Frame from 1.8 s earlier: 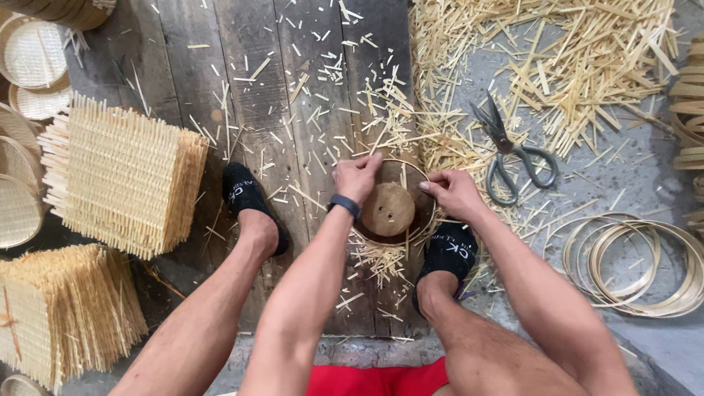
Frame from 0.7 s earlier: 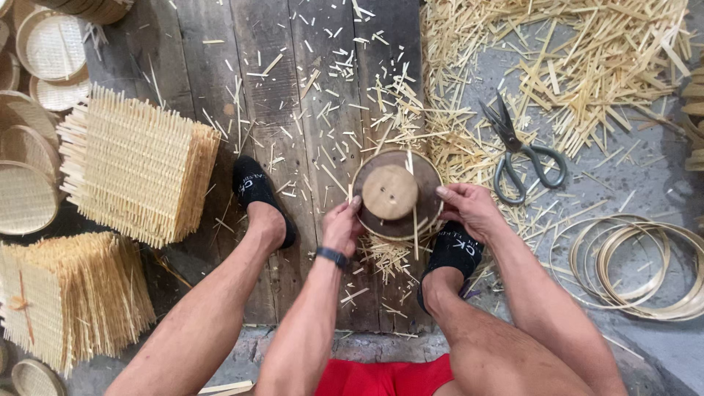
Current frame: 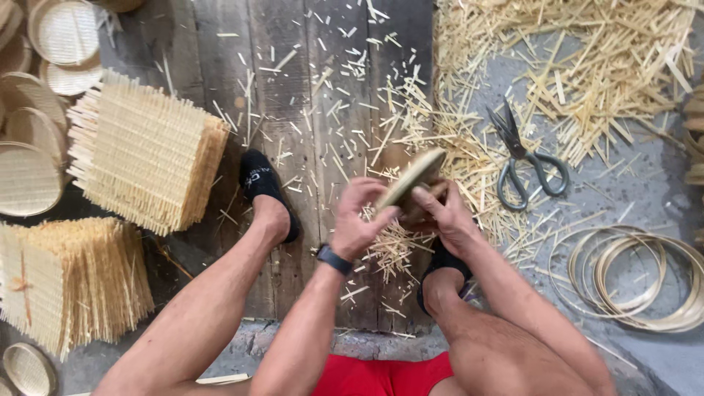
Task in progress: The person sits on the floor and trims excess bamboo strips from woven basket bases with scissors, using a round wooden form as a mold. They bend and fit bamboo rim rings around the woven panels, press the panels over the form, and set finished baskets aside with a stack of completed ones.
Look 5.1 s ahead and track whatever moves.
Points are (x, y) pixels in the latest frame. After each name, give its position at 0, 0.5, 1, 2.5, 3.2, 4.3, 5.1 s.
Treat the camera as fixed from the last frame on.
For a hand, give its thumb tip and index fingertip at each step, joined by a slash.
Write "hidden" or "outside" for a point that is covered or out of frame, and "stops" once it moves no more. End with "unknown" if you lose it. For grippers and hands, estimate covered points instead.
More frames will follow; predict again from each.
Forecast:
round wooden form: (418, 192) (466, 195) (454, 191) (392, 167) (391, 168) hidden hidden
round woven bamboo basket: (407, 180) (379, 195) outside stops
square woven bamboo panel: hidden hidden hidden (189, 104) (193, 77) (384, 171) (395, 182)
bunch of bamboo rim rings: (631, 277) (631, 277) (631, 277) (631, 277) (631, 277) (631, 277) (660, 302)
left hand: (388, 207)/(381, 186) (351, 186)/(346, 183) (383, 145)/(388, 158) (237, 153)/(228, 121) (208, 112)/(210, 117) (349, 172)/(345, 165) (302, 183)/(289, 173)
right hand: (422, 195)/(429, 184) (497, 206)/(476, 178) (482, 199)/(458, 180) (430, 191)/(424, 202) (431, 194)/(423, 203) (424, 168)/(438, 162) (557, 275)/(628, 288)

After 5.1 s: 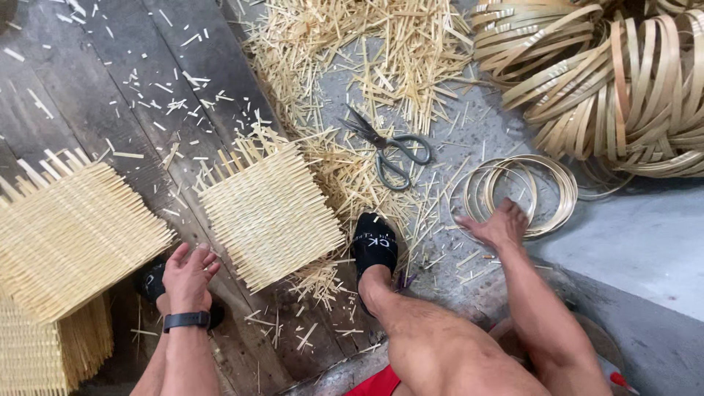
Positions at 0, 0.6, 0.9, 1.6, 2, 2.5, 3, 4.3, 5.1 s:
square woven bamboo panel: (271, 215) (271, 215) (271, 215) (271, 215) (271, 215) (271, 215) (271, 215) (271, 215) (255, 205)
thin bamboo rim ring: hidden hidden (507, 168) (311, 177) (260, 176) (272, 209) (287, 214) (276, 200) (278, 201)
bunch of bamboo rim rings: (517, 198) (475, 165) (462, 163) stops
left hand: (203, 248)/(188, 245) (191, 257)/(175, 254) (178, 244)/(147, 243) (232, 188)/(250, 192) (189, 191)/(209, 211) (181, 181)/(217, 186) (215, 182)/(212, 205) (238, 213)/(227, 208) (242, 211)/(232, 208)
right hand: (459, 215)/(510, 197) (443, 191)/(449, 176) (478, 196)/(479, 191) (354, 108)/(353, 139) (299, 107)/(323, 142) (281, 123)/(290, 149) (289, 138)/(318, 161) (310, 171)/(311, 165) (307, 170)/(309, 162)

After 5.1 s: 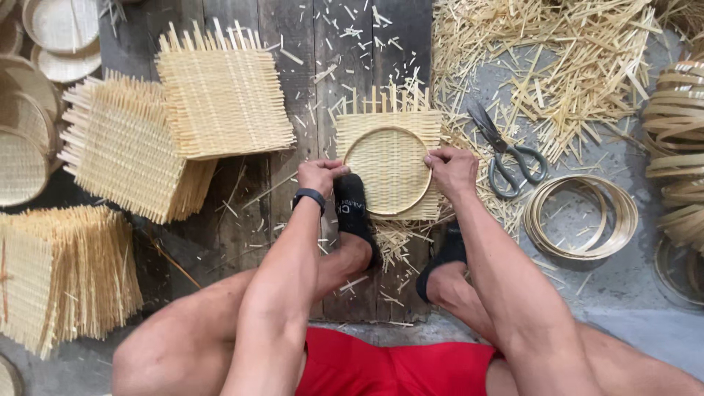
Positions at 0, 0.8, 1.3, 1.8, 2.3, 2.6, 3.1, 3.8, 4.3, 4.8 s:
square woven bamboo panel: (388, 164) (394, 160) (393, 153) (391, 165) (425, 156) (396, 172) (397, 163) (392, 169) (399, 171) (398, 175)
thin bamboo rim ring: (386, 171) (398, 176) (396, 178) (392, 186) hidden hidden hidden hidden hidden hidden
large metal scissors: (504, 150) (504, 150) (504, 150) (504, 150) (504, 150) (498, 146) (495, 172) (440, 194) (448, 178) (450, 171)
left hand: (352, 164)/(343, 157) (386, 135)/(385, 125) (385, 135)/(384, 132) (383, 133)/(381, 139) (393, 169)/(400, 159) (378, 229)/(389, 213) (414, 190)/(394, 150) (403, 204)/(387, 160) (406, 209)/(400, 162) (399, 212)/(398, 162)
right hand: (426, 156)/(430, 150) (375, 225)/(376, 163) (381, 193)/(382, 158) (398, 137)/(393, 145) (558, 173)/(562, 175) (495, 181)/(510, 161) (480, 196)/(487, 188) (426, 208)/(438, 224) (460, 192)/(477, 186) (471, 177)/(477, 174)

